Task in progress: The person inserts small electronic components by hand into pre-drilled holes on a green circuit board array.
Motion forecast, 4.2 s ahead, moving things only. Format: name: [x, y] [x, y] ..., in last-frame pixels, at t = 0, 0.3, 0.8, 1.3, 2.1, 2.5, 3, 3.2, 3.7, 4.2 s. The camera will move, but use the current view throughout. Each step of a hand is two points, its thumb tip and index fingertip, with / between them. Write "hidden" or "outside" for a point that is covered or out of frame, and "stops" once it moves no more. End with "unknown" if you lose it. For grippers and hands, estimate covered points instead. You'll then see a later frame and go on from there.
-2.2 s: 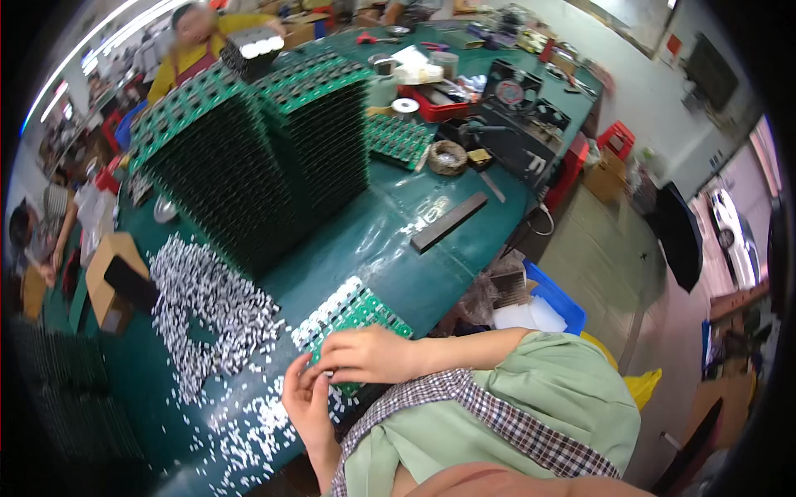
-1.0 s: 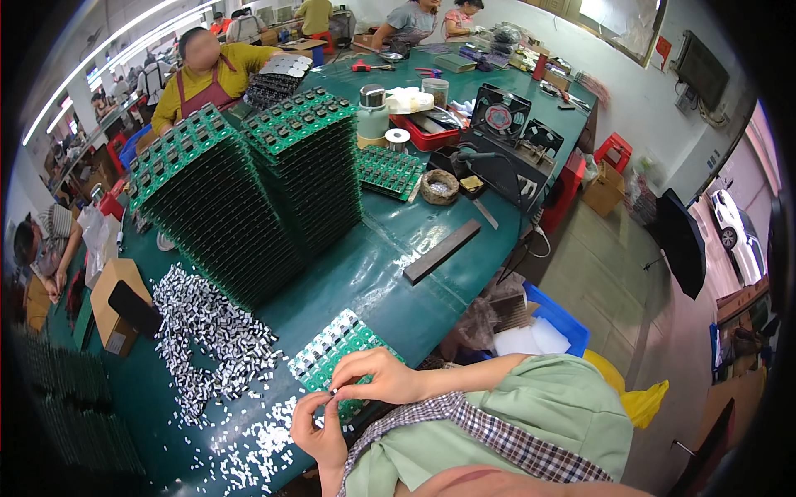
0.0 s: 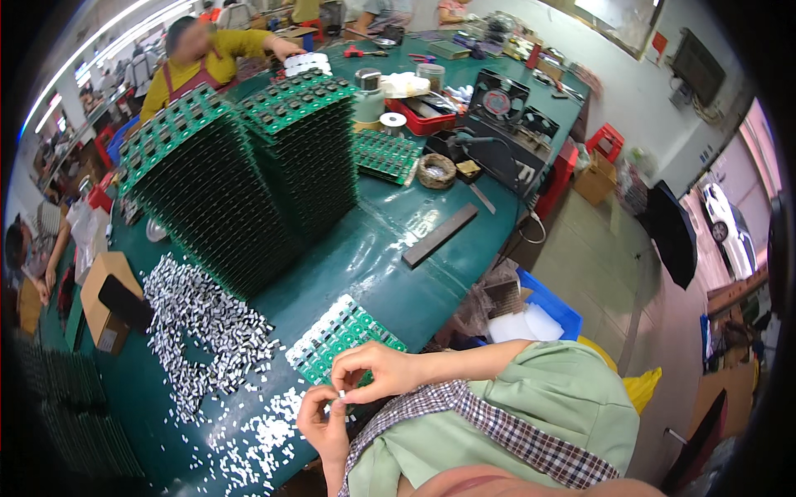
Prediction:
small black and white component: [342, 394] [333, 391] [351, 387] [350, 383] [311, 363] [310, 363] [309, 363] hidden hidden hidden
left hand: [342, 396]/[335, 397] [329, 399]/[323, 389] [349, 398]/[338, 396] [343, 393]/[334, 388] [258, 389]/[249, 383] [264, 391]/[258, 384] [268, 391]/[262, 386] [265, 391]/[259, 386] stops
right hand: [346, 401]/[340, 391] [343, 397]/[336, 388] [358, 390]/[348, 381] [358, 385]/[348, 376] [319, 362]/[312, 359] [319, 360]/[311, 357] [317, 360]/[310, 359] [322, 363]/[313, 362] [320, 367]/[317, 364] [326, 367]/[319, 365]

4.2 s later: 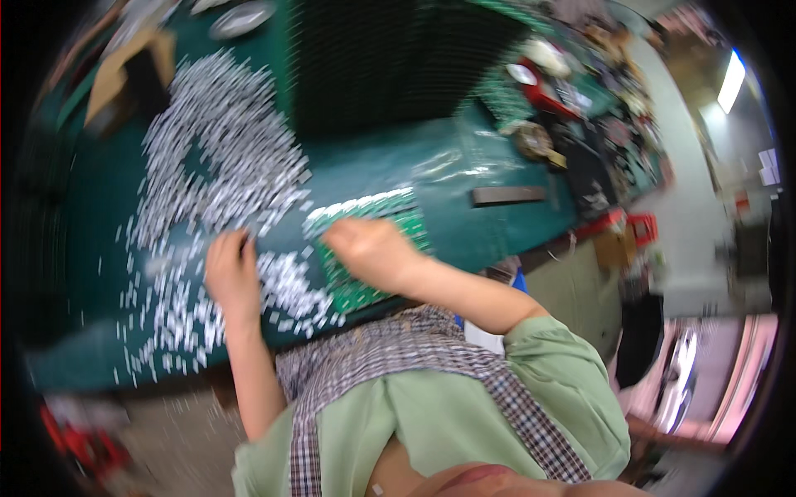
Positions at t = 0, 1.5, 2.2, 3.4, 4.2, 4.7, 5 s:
small black and white component: hidden [254, 233] [256, 233] [333, 272] [334, 274] [344, 250] [369, 229]
left hand: [247, 243]/[244, 235] [253, 237]/[249, 231] [255, 237]/[251, 231] [327, 274]/[321, 278] [323, 276]/[322, 266] [279, 261]/[284, 257] [229, 243]/[209, 213]
right hand: [342, 249]/[336, 242] [346, 231]/[342, 226] [349, 232]/[338, 228] [342, 285]/[339, 271] [348, 284]/[348, 271] [348, 261]/[345, 250] [374, 238]/[370, 226]

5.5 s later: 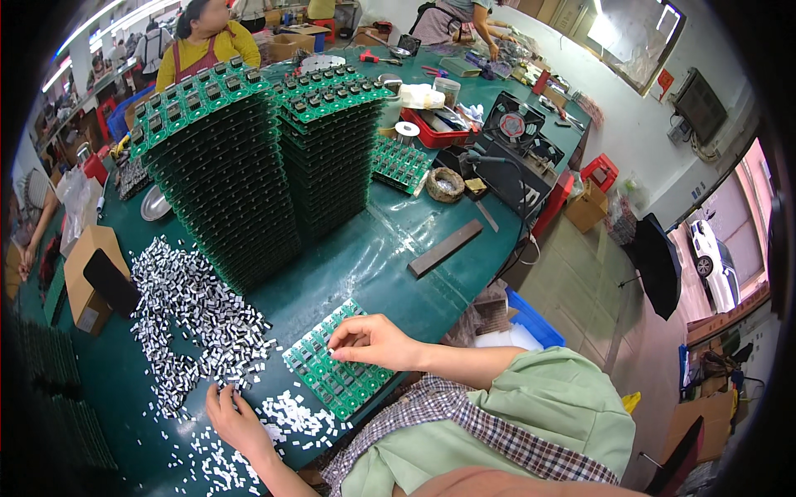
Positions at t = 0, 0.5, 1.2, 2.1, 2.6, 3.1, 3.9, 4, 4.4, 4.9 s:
small black and white component: [332, 352] [335, 351] [334, 354] [332, 348] [329, 348] [331, 348] [331, 347] [331, 346] [335, 353] [318, 341]
right hand: [337, 356]/[330, 346] [340, 356]/[333, 346] [340, 357]/[332, 347] [338, 353]/[332, 345] [335, 353]/[329, 345] [337, 352]/[331, 344] [337, 352]/[329, 343] [336, 351]/[328, 342] [340, 358]/[332, 349] [330, 337]/[324, 330]

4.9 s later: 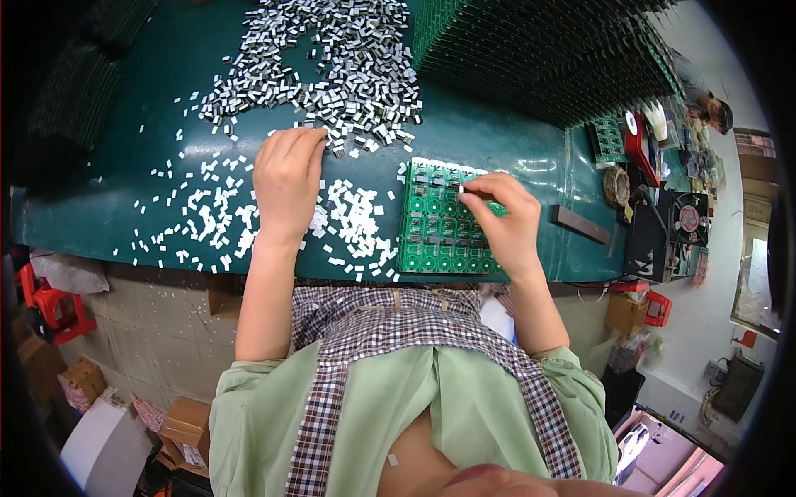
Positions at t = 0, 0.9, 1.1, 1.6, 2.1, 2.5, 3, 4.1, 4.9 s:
small black and white component: [461, 189] [436, 201] [435, 196] stops
small black and white component: [326, 133] [331, 145] [330, 140] [368, 186] [410, 238] [424, 244] hidden hidden [438, 249]
left hand: [319, 147]/[320, 136] [322, 155]/[325, 144] [322, 149]/[325, 138] [439, 229]/[442, 216] [395, 238]/[404, 230] [410, 247]/[418, 235] [413, 251]/[423, 234] [414, 248]/[423, 237] [425, 251]/[422, 244]
right hand: [467, 195]/[469, 186] [448, 206]/[447, 199] [447, 202]/[445, 196] [457, 222]/[458, 192] [440, 252]/[471, 228] [436, 268]/[463, 234] [436, 265]/[457, 231] [442, 269]/[464, 233] [436, 256]/[442, 240]

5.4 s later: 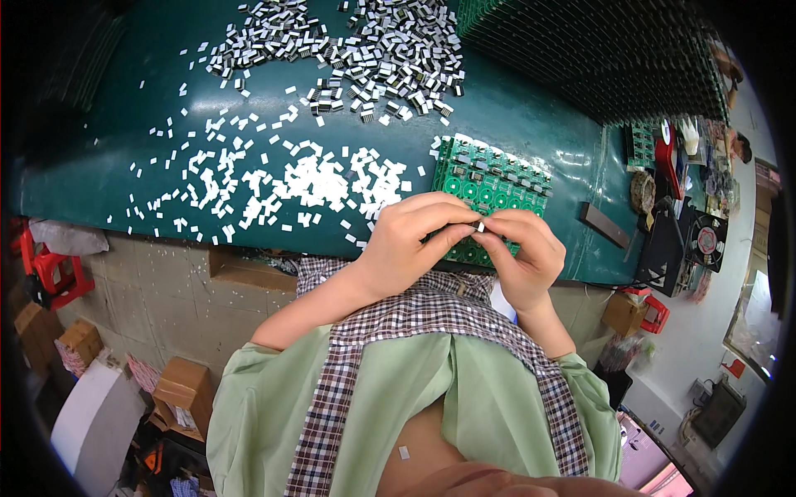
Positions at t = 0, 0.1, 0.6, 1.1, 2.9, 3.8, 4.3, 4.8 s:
small black and white component: [479, 226] [480, 223] [493, 179] stops
small black and white component: hidden hidden hidden [419, 155] [476, 223] [479, 228] [512, 186] [504, 184]
left hand: [463, 229]/[471, 217] [457, 225]/[463, 216] [373, 129]/[373, 119] [408, 160]/[415, 145] [459, 229]/[461, 219] [463, 235]/[471, 216] [378, 140]/[381, 116] [332, 116]/[331, 101]
right hand: [477, 235]/[488, 219] [478, 231]/[488, 215] [500, 189]/[502, 179] [498, 189]/[500, 179] [474, 231]/[481, 216] [477, 237]/[482, 221] [513, 197]/[518, 188] [512, 196]/[512, 186]

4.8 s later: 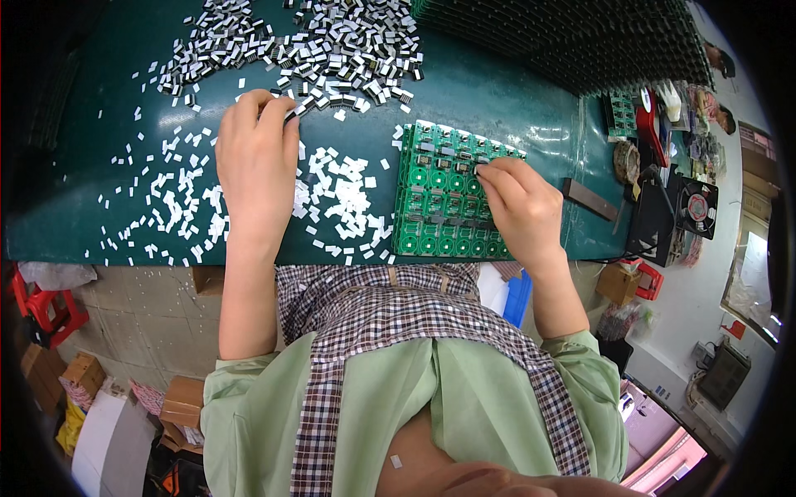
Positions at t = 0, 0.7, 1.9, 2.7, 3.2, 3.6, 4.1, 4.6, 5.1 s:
small black and white component: [291, 113] [458, 215] [467, 238] [492, 180] [495, 178] stops
small black and white component: hidden hidden hidden [324, 138] [443, 214] [457, 228] [464, 235] [467, 244] [469, 234]
left hand: [286, 119]/[284, 104] [441, 219]/[442, 206] [447, 238]/[453, 225] [314, 145]/[316, 131] [436, 213]/[443, 171] [439, 229]/[447, 213] [453, 234]/[446, 227] [452, 243]/[448, 233] [445, 233]/[452, 223]
right hand: [487, 181]/[486, 171] [452, 224]/[460, 205] [459, 241]/[474, 229] [497, 188]/[502, 175] [447, 223]/[451, 197] [453, 236]/[457, 217] [453, 242]/[465, 222] [455, 247]/[466, 226] [465, 237]/[478, 224]

